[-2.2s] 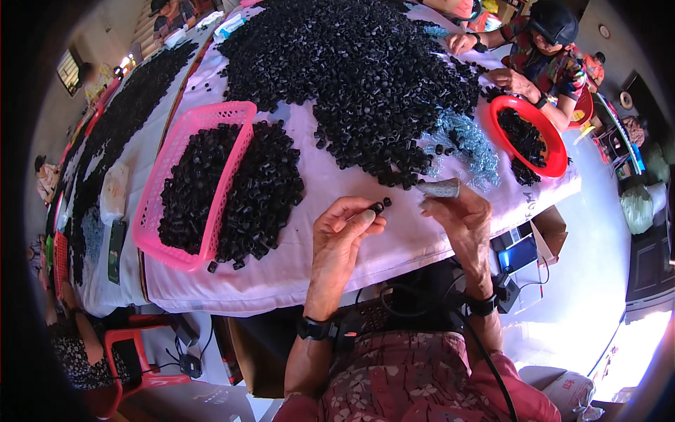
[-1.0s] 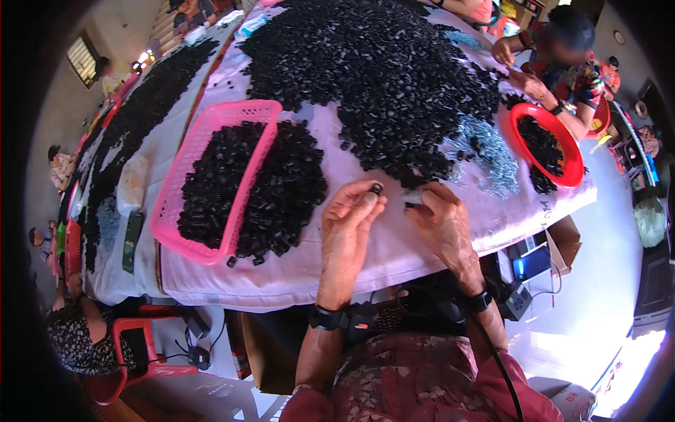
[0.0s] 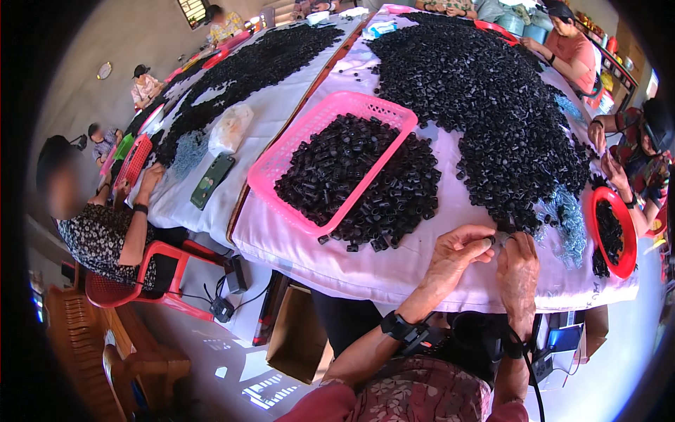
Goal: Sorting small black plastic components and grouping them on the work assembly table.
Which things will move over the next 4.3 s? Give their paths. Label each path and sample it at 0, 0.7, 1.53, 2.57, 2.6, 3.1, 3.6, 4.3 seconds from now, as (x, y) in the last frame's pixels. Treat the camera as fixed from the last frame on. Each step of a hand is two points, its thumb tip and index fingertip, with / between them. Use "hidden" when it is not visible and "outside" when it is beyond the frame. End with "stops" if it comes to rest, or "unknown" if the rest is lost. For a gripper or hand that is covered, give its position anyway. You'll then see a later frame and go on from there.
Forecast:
left hand: (485, 244)/(491, 231) (492, 250)/(497, 244) (493, 254)/(498, 245) (497, 250)/(499, 246) (497, 250)/(499, 246) (495, 246)/(497, 244) (475, 242)/(479, 232) (479, 244)/(484, 235)
right hand: (507, 255)/(508, 251) (508, 251)/(511, 237) (507, 256)/(508, 245) (510, 249)/(511, 241) (509, 250)/(510, 242) (510, 245)/(510, 238) (494, 242)/(494, 235) (499, 246)/(499, 233)

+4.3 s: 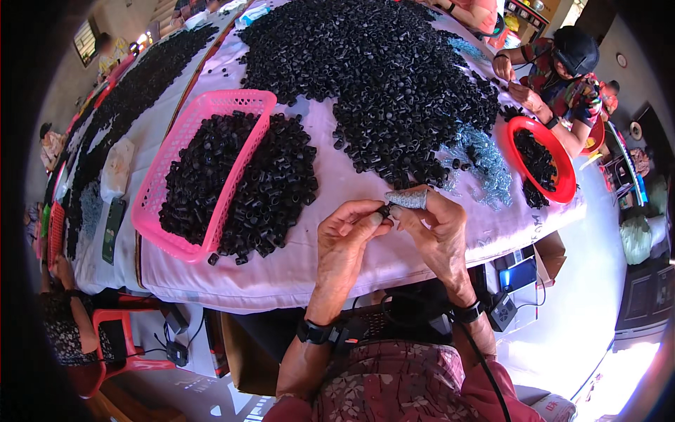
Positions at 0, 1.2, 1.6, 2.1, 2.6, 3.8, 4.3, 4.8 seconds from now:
left hand: (373, 216)/(378, 203) (376, 213)/(379, 204) (375, 211)/(375, 204) (366, 211)/(365, 205) (350, 211)/(355, 206) (306, 188)/(309, 180) (391, 215)/(394, 207) (391, 218)/(392, 210)
right hand: (398, 212)/(394, 197) (397, 211)/(395, 202) (394, 212)/(392, 202) (374, 222)/(390, 204) (370, 224)/(380, 215) (443, 208)/(441, 210) (476, 209)/(471, 206) (435, 209)/(448, 206)

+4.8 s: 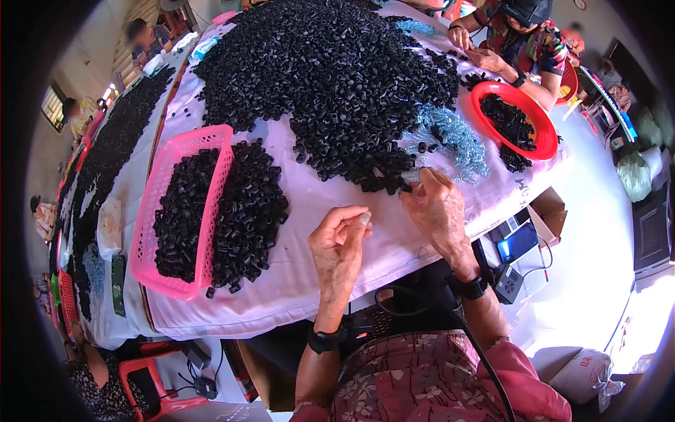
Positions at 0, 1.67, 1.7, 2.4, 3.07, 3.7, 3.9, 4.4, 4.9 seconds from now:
small black plastic cap: (406, 189) (351, 207) (351, 207) (362, 211) (352, 212) (352, 213) (351, 212) (342, 207) (349, 209)
left hand: (365, 218)/(364, 209) (348, 213)/(347, 200) (347, 213)/(346, 199) (357, 215)/(357, 205) (347, 219)/(343, 210) (350, 218)/(347, 210) (346, 220)/(345, 209) (345, 215)/(343, 203) (348, 218)/(345, 199)
right hand: (411, 197)/(422, 192) (416, 212)/(413, 204) (416, 213)/(412, 205) (376, 209)/(371, 200) (366, 227)/(360, 206) (367, 217)/(366, 205) (386, 215)/(381, 200) (431, 183)/(436, 186) (450, 166)/(455, 170)

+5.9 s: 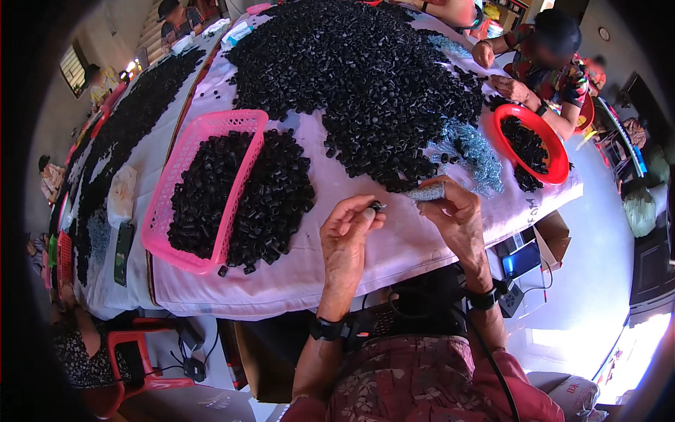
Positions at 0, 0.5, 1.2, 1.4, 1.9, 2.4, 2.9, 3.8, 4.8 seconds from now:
small black plastic cap: (376, 206) (357, 199) (357, 201) (355, 201) (353, 200) (359, 203) (368, 209) (372, 205) (379, 208)
left hand: (372, 213)/(373, 199) (354, 208)/(352, 197) (353, 209)/(352, 194) (351, 209)/(350, 194) (348, 208)/(348, 197) (359, 212)/(355, 192) (368, 214)/(368, 195) (366, 213)/(367, 200) (370, 215)/(372, 204)
right hand: (426, 206)/(421, 195) (445, 193)/(454, 196) (394, 184)/(395, 183) (398, 181)/(398, 178) (388, 190)/(387, 185) (398, 210)/(396, 201) (414, 217)/(411, 201) (417, 215)/(419, 204) (395, 211)/(396, 202)

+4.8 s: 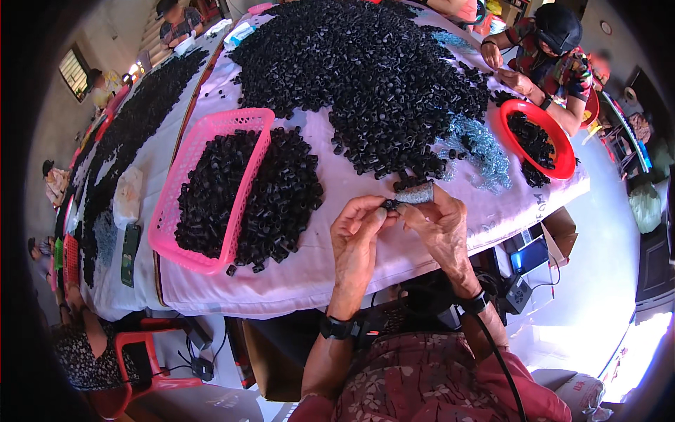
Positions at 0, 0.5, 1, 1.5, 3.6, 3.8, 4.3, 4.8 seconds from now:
small black plastic cap: (388, 205) (394, 205) (396, 207) (397, 209) stops
left hand: (380, 212)/(381, 201) (386, 211)/(388, 200) (388, 213)/(391, 201) (389, 212)/(392, 203) (393, 215)/(393, 213) (389, 212)/(388, 210) (394, 222)/(394, 211) (390, 217)/(388, 211)
right hand: (404, 208)/(405, 198) (409, 208)/(407, 191) (408, 209)/(409, 193) (406, 206)/(407, 198) (389, 230)/(407, 218) (385, 229)/(400, 207) (388, 234)/(406, 214) (386, 232)/(401, 215)

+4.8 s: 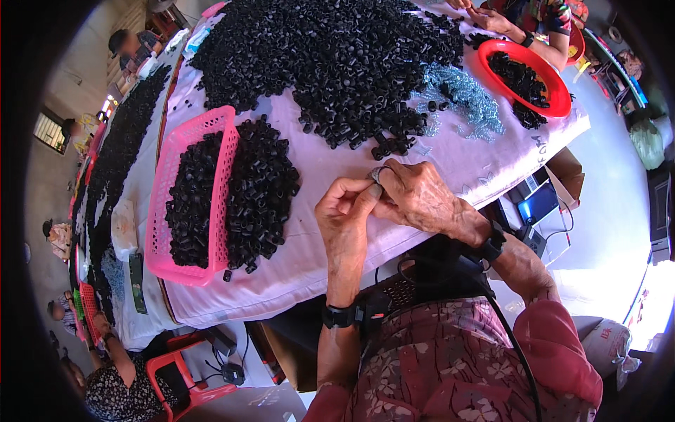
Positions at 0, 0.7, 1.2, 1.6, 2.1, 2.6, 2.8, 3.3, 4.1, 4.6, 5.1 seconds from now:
small black plastic cap: hidden hidden hidden hidden hidden (379, 182) (361, 189) (381, 177) (391, 180) (367, 176) (348, 182)
left hand: (375, 190)/(371, 183) (359, 182)/(367, 177) (361, 187)/(357, 178) (275, 201)/(262, 189) (345, 186)/(337, 165) (378, 187)/(379, 170) (369, 194)/(361, 180) (375, 186)/(372, 170) (386, 189)/(384, 175) (364, 188)/(362, 172) (346, 190)/(343, 177)
right hand: (375, 206)/(387, 184) (375, 195)/(384, 180) (389, 192)/(397, 161) (427, 153)/(425, 163) (434, 145)/(427, 160) (459, 145)/(448, 158) (460, 152)/(457, 150) (429, 173)/(422, 157) (406, 182)/(401, 169) (413, 155)/(410, 147) (384, 143)/(384, 137)

